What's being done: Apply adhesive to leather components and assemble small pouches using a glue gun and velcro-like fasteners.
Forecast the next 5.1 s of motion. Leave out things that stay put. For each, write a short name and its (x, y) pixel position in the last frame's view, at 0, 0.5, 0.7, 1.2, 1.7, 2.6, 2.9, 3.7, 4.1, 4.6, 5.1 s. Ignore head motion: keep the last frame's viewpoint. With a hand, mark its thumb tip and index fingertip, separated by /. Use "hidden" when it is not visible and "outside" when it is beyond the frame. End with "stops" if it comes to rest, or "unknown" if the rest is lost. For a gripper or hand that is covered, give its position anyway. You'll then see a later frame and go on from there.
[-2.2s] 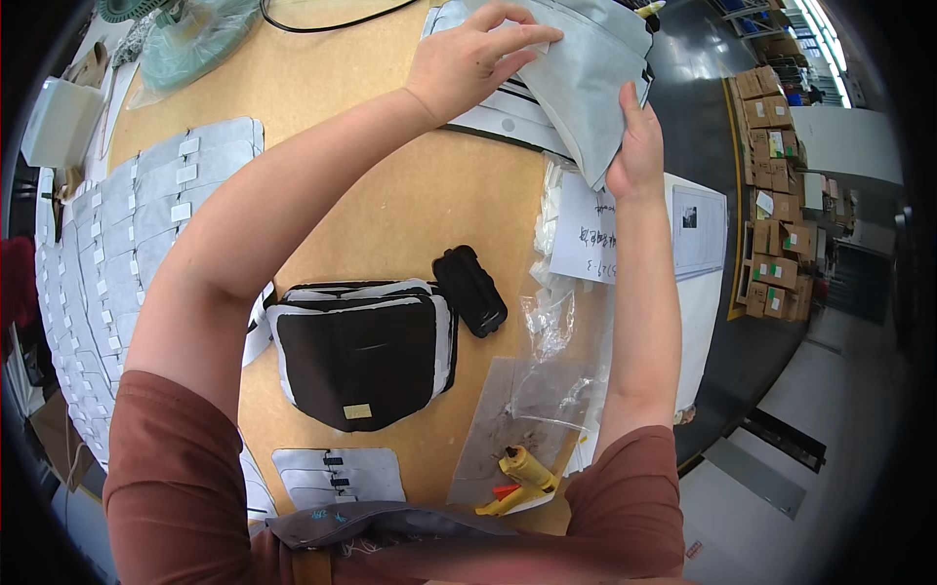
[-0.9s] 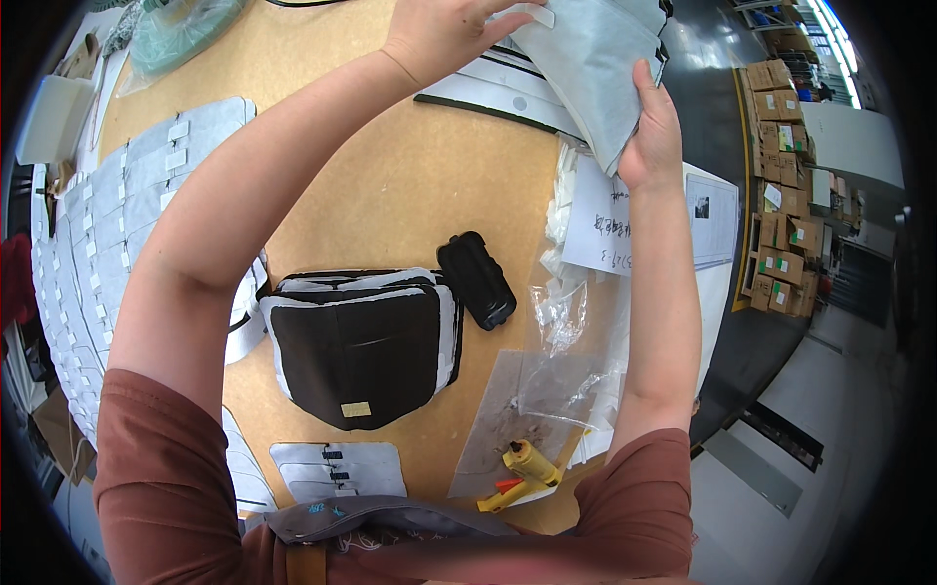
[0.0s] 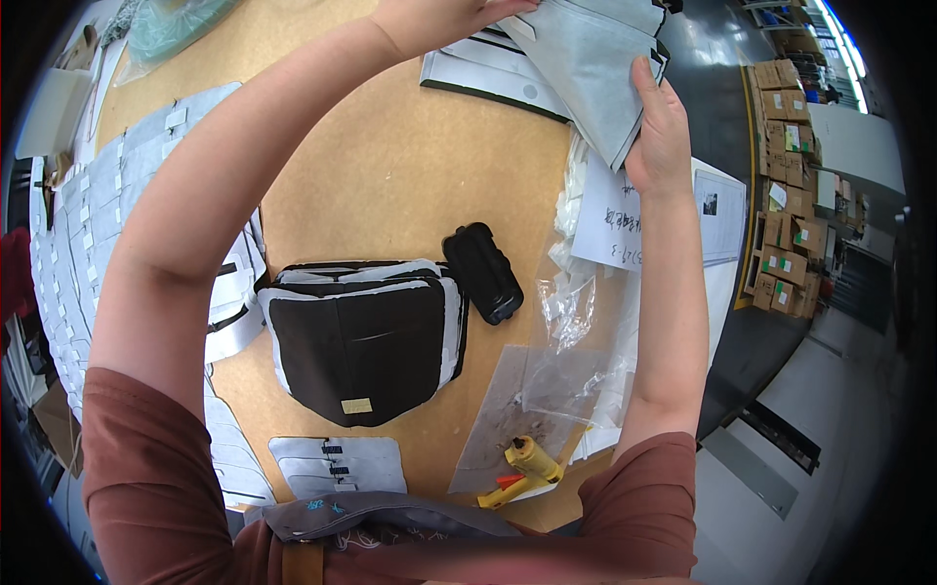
stack of black leather panels with gray backing: (597, 66) (589, 73) (583, 76) (576, 98) (560, 111) (554, 119) (559, 121) (551, 121) (545, 125) stops
left hand: (528, 7)/outside (513, 36)/(515, 28) (508, 41)/(509, 33) (515, 63)/(529, 52) (520, 68)/(540, 57) (510, 69)/(527, 65) (513, 68)/(533, 62) (524, 63)/(556, 36) (500, 65)/(541, 50) (503, 73)/(518, 61) (509, 64)/(540, 59)
right hand: (643, 58)/(612, 47) (644, 64)/(613, 58) (639, 62)/(607, 56) (557, 81)/(572, 66) (579, 72)/(588, 55) (578, 70)/(573, 65) (582, 71)/(585, 68) (587, 66)/(577, 63) (583, 65)/(570, 64) (568, 79)/(561, 73) (575, 73)/(569, 71)

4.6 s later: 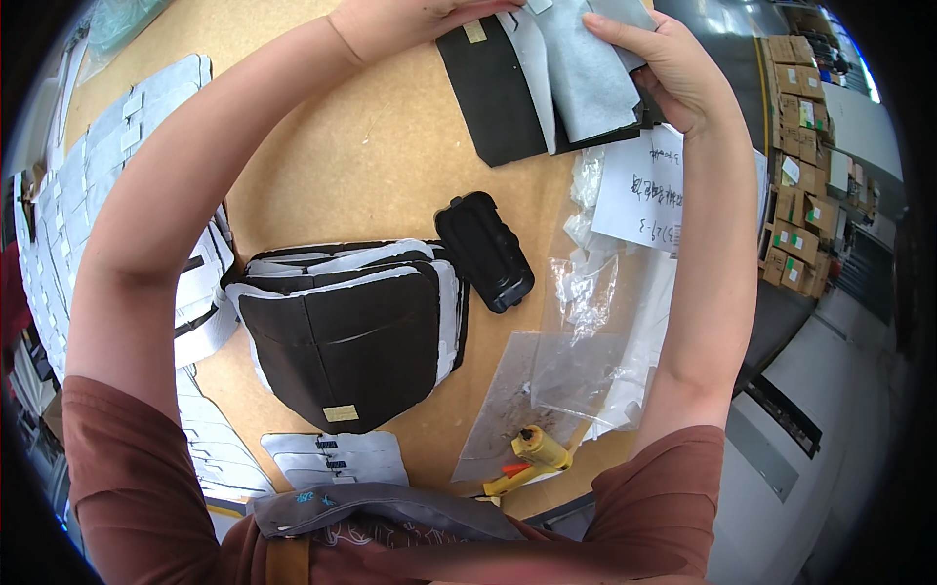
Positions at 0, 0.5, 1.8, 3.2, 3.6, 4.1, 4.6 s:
stack of black leather panels with gray backing: (556, 76) (555, 79) (558, 89) (554, 69) (547, 73) (549, 79) (527, 41)
left hand: (504, 13)/outside (512, 3)/outside outside outside outside outside (331, 21)/(336, 10)
right hand: (586, 21)/(575, 17) (593, 17)/(584, 16) (594, 14)/(580, 4) (617, 30)/(598, 15) (618, 23)/(600, 9) (616, 22)/outside (489, 141)/(492, 39)

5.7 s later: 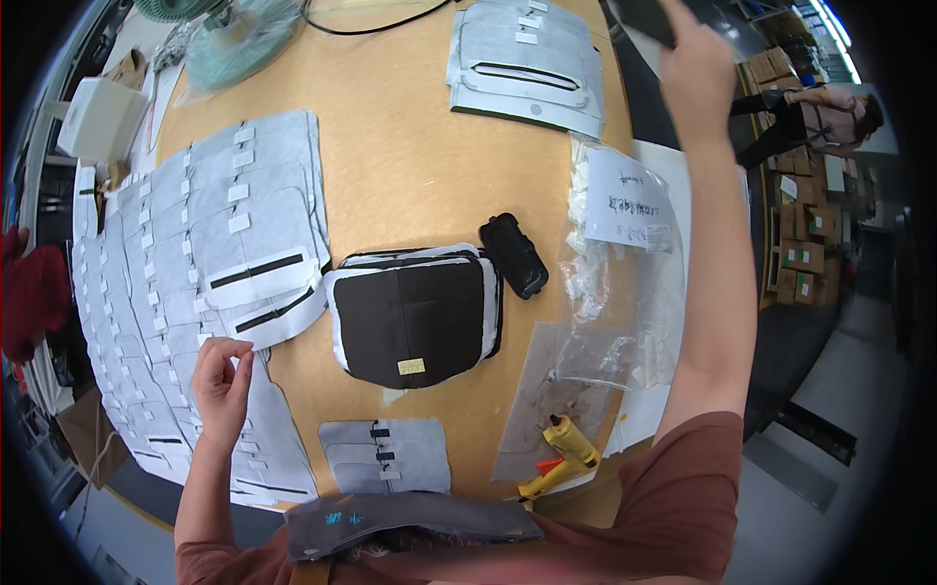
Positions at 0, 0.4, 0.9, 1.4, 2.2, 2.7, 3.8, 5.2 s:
stack of black leather panels with gray backing: (644, 18) (547, 106) hidden hidden (556, 72) stops
yellow hot glue gun: (568, 455) (568, 455) (568, 455) (568, 455) (568, 455) (568, 455) (573, 467) outside
left hand: (247, 352)/(247, 351) (297, 433)/(298, 428) (335, 497)/(338, 492) (316, 497)/(331, 492) (328, 496)/(337, 489) (332, 483)/(328, 485) (312, 476)/(312, 483) (362, 468)/(361, 457)
right hand: (664, 38)/(653, 2) (545, 152)/(554, 109) (456, 519)/(470, 528) unknown

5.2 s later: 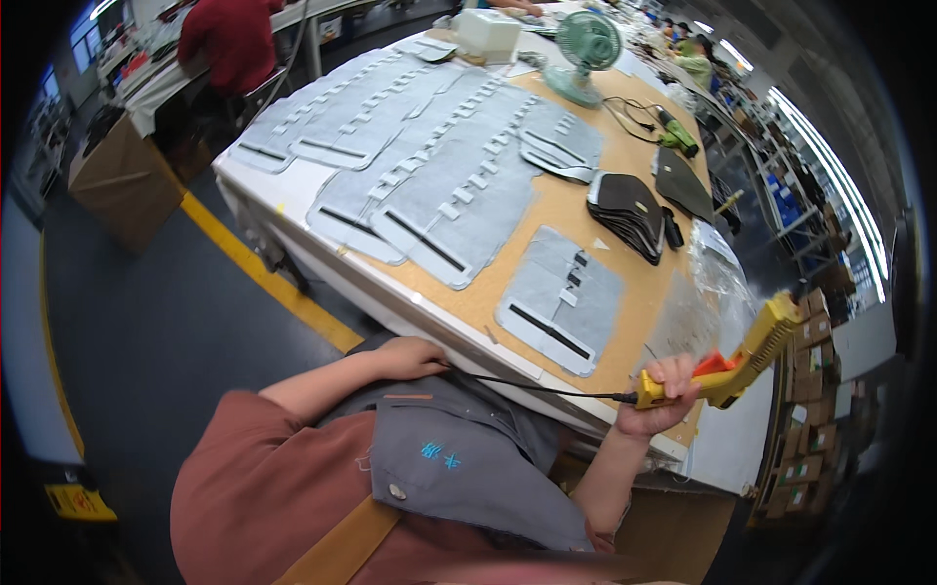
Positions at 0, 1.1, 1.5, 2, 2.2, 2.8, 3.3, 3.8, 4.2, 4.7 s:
yellow hot glue gun: (739, 369) (771, 378) (651, 320) (623, 296) (622, 296) (618, 300) (619, 302) (619, 300) (616, 300) (624, 306)
left hand: (441, 370)/(441, 365) (457, 322)/(451, 313) (530, 292)/(549, 281) (516, 298)/(538, 288) (515, 297)/(536, 283) stops
right hand: (700, 388)/(682, 390) (747, 408)/(751, 369) (640, 372)/(632, 347) (617, 359)/(617, 336) (619, 359)/(619, 337) (622, 357)/(620, 339) (623, 362)/(620, 342) (622, 355)/(619, 341) (620, 354)/(616, 342) (631, 353)/(619, 357)

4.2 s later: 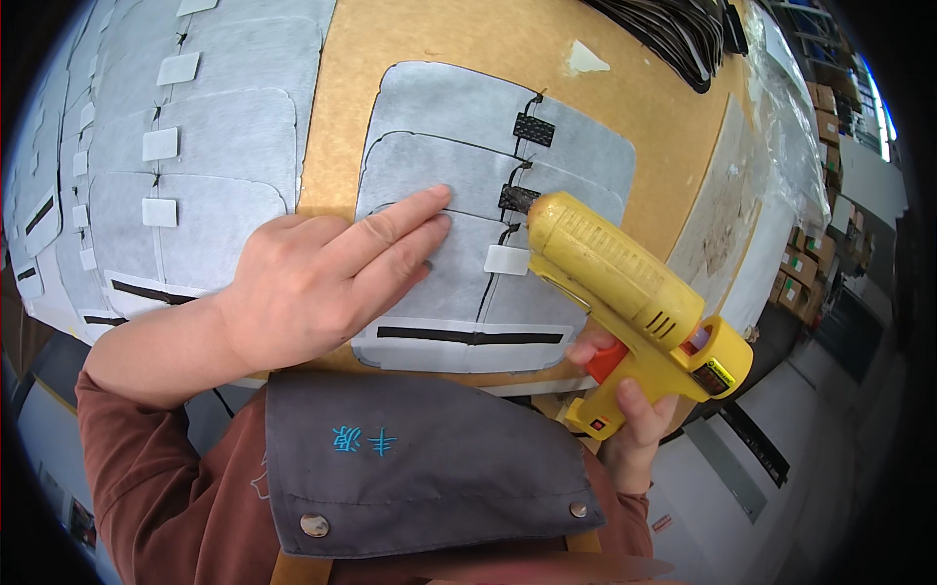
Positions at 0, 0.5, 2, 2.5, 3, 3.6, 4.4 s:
right hand: (617, 387)/(619, 304) (638, 382)/(621, 326) (619, 388)/(617, 306) (627, 384)/(627, 313) (631, 384)/(614, 330) (617, 383)/(617, 304) (630, 385)/(620, 323)

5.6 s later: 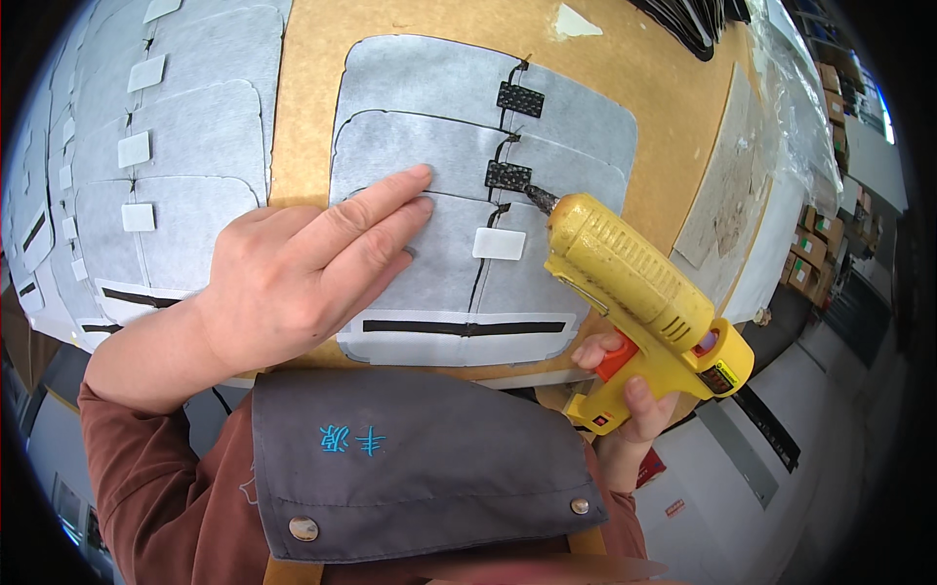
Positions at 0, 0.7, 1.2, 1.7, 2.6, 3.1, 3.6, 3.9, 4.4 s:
yellow hot glue gun: (646, 303) (649, 294) (646, 290) (649, 293) (639, 284) (646, 304) (640, 304) (642, 299) (678, 310)
right hand: (626, 384)/(625, 306) (632, 376)/(630, 299) (626, 377)/(623, 297) (632, 376)/(626, 305) (627, 373)/(626, 289) (627, 386)/(629, 307) (621, 380)/(626, 304) (631, 377)/(624, 301) (681, 363)/(652, 310)

